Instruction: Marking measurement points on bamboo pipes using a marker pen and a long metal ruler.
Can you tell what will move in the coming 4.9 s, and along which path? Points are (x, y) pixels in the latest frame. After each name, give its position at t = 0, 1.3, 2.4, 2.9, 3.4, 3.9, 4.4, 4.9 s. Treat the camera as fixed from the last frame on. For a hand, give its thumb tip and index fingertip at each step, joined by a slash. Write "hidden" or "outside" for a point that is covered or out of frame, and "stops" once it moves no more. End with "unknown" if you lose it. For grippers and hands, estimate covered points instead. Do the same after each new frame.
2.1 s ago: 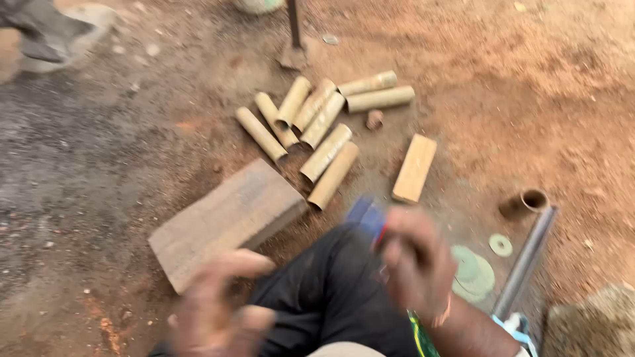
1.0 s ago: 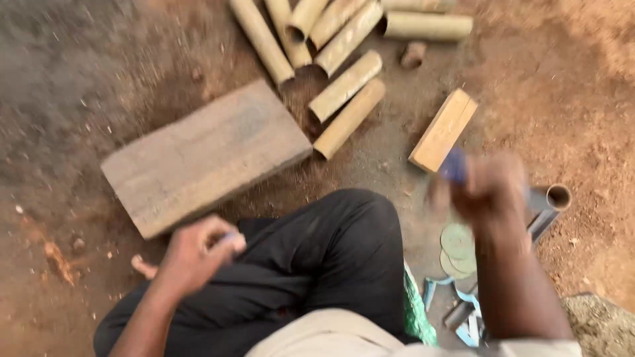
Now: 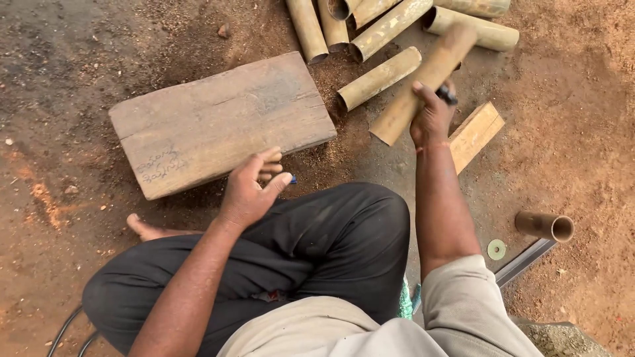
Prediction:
black marker pen with blue tip: (446, 95) (387, 120) (392, 120) (356, 260) (348, 257) (350, 256) (306, 200) (282, 197)
small blue marker cap: (293, 180) hidden hidden hidden hidden hidden (249, 188) (249, 188)
tan bamboo pipe: (424, 84) (239, 170) (249, 167) (243, 161) (238, 158) (235, 146) (217, 129) (224, 122)
left hand: (289, 177)/(279, 149) (284, 207)/(273, 155) (285, 191)/(272, 139) (302, 166)/(275, 145) (303, 167)/(278, 143) (298, 161)/(264, 127) (274, 141)/(230, 94) (280, 133)/(227, 85)
right hand: (418, 84)/(432, 70) (363, 114)/(377, 91) (375, 114)/(370, 97) (310, 232)/(329, 225) (303, 226)/(317, 219) (303, 229)/(316, 220) (264, 179)/(281, 165) (243, 164)/(261, 161)

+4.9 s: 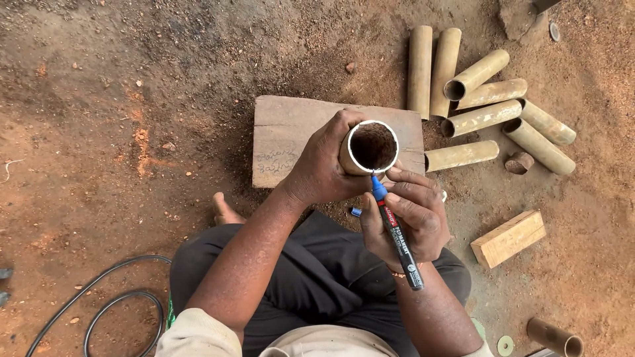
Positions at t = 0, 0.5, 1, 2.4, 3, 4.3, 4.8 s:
black marker pen with blue tip: (397, 233) (393, 230) (393, 229) (400, 233) (393, 219) (395, 218) (368, 219)
tan bamboo pipe: (363, 154) (361, 152) (348, 150) (348, 149) (340, 146) (341, 146) (359, 132)
left hand: (388, 178)/(370, 125) (387, 177)/(368, 121) (360, 173)/(364, 128) (371, 175)/(368, 119) (364, 179)/(358, 119) (370, 172)/(360, 121) (394, 143)/(359, 95)
right hand: (365, 192)/(393, 199) (362, 196)/(390, 201) (358, 199)/(388, 198) (363, 197)/(393, 196) (362, 188)/(388, 186) (362, 183)/(387, 187) (338, 190)/(354, 181)

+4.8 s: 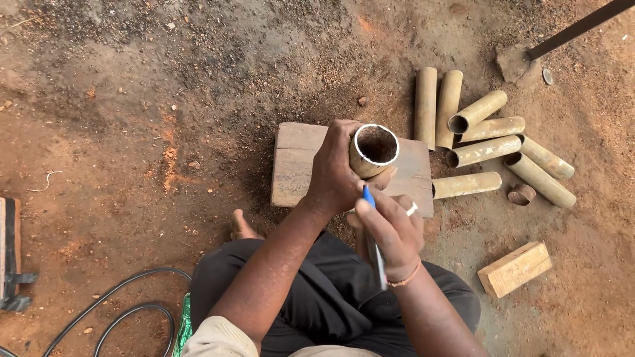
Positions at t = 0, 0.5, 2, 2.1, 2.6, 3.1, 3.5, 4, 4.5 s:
black marker pen with blue tip: (375, 238) (392, 219) (397, 212) (395, 211) (394, 208) (404, 206) (394, 206) (403, 207) (401, 205)
tan bamboo pipe: (365, 162) (344, 158) (350, 167) stops
left hand: (396, 172)/(366, 130) (370, 158)/(354, 119) (369, 172)/(364, 123) (374, 174)/(366, 125) (370, 177)/(366, 127) (369, 173)/(362, 121) (377, 176)/(361, 122) (376, 169)/(364, 126) (376, 171)/(366, 129)
right hand: (347, 212)/(362, 202) (367, 200)/(378, 184) (368, 182)/(391, 182) (368, 178)/(390, 180) (367, 176)/(387, 179) (376, 177)/(397, 177) (367, 173)/(388, 176) (375, 182)/(398, 179) (375, 176)/(397, 175)

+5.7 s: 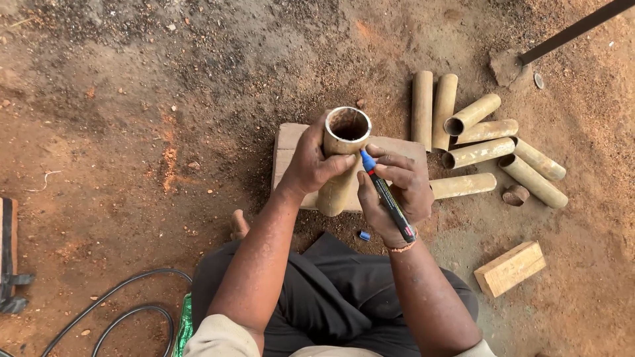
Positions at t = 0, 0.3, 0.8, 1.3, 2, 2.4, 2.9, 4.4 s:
black marker pen with blue tip: (387, 195) (383, 194) (383, 193) (400, 205) (387, 199) (386, 198) (393, 214) (401, 225)
left hand: (347, 159)/(351, 120) (353, 161)/(355, 122) (351, 163)/(356, 124) (338, 159)/(351, 120) (359, 169)/(357, 126) (357, 169)/(357, 127) (351, 166)/(353, 122) (343, 161)/(358, 125)
right hand: (360, 170)/(380, 168) (357, 169)/(377, 166) (356, 166)/(377, 165) (374, 178)/(395, 176) (359, 172)/(382, 172) (358, 172)/(382, 171) (365, 186)/(386, 185) (370, 203)/(392, 193)

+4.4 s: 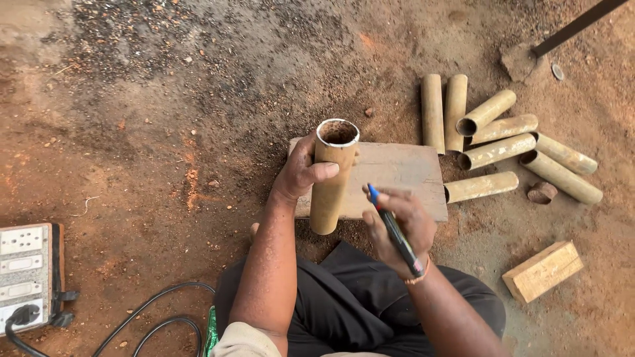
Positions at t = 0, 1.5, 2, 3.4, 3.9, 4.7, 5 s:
black marker pen with blue tip: (394, 229) (411, 214) outside hidden (526, 244) (383, 221) (476, 231)
tan bamboo pipe: (330, 178) (347, 158) (271, 162) (309, 121) (332, 140) (336, 171) (355, 171)
long metal ruler bar: hidden hidden outside outside (523, 219) (360, 194) (438, 197)
left hand: (333, 170)/(349, 134) (375, 173)/(349, 131) (367, 196)/(349, 171) (334, 148)/(314, 123) (351, 164)/(325, 128) (323, 160)/(340, 150) (367, 186)/(350, 149)
right hand: (362, 210)/(382, 199) (384, 191)/(400, 182) outside outside (529, 239)/(526, 219) (366, 222)/(365, 189) (437, 224)/(435, 197)

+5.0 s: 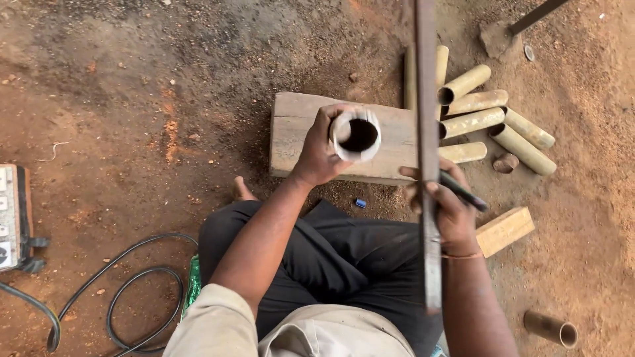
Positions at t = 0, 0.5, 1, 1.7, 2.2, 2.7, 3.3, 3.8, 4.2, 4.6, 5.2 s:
black marker pen with blue tip: (459, 190) (464, 213) (453, 219) (409, 215) (436, 204) (391, 201) (370, 204) (384, 187) (383, 188) (385, 189) (370, 80)
tan bamboo pipe: (352, 134) (359, 156) (349, 126) (331, 128) (343, 142) (338, 132) (345, 132) (340, 129) (343, 128) stops
long metal ruler bar: (429, 159) (444, 169) (437, 180) (397, 168) (431, 157) (376, 142) (330, 151) (331, 148) (334, 145) (335, 143) (332, 133)
left hand: (363, 148)/(348, 112) (382, 176)/(364, 132) (354, 150)/(346, 108) (319, 105)/(335, 103) (359, 162)/(353, 125) (348, 129)/(346, 108) (306, 107)/(340, 109) (298, 105)/(337, 105) (307, 103)/(330, 100) (311, 103)/(326, 102) (323, 105)/(338, 102)
right hand: (425, 184)/(424, 160) (430, 208)/(444, 175) (424, 214)/(437, 183) (393, 211)/(411, 177) (411, 198)/(437, 170) (375, 199)/(391, 166) (343, 196)/(361, 169) (360, 183)/(357, 170) (360, 183)/(356, 169) (362, 181)/(356, 169) (348, 74)/(348, 63)

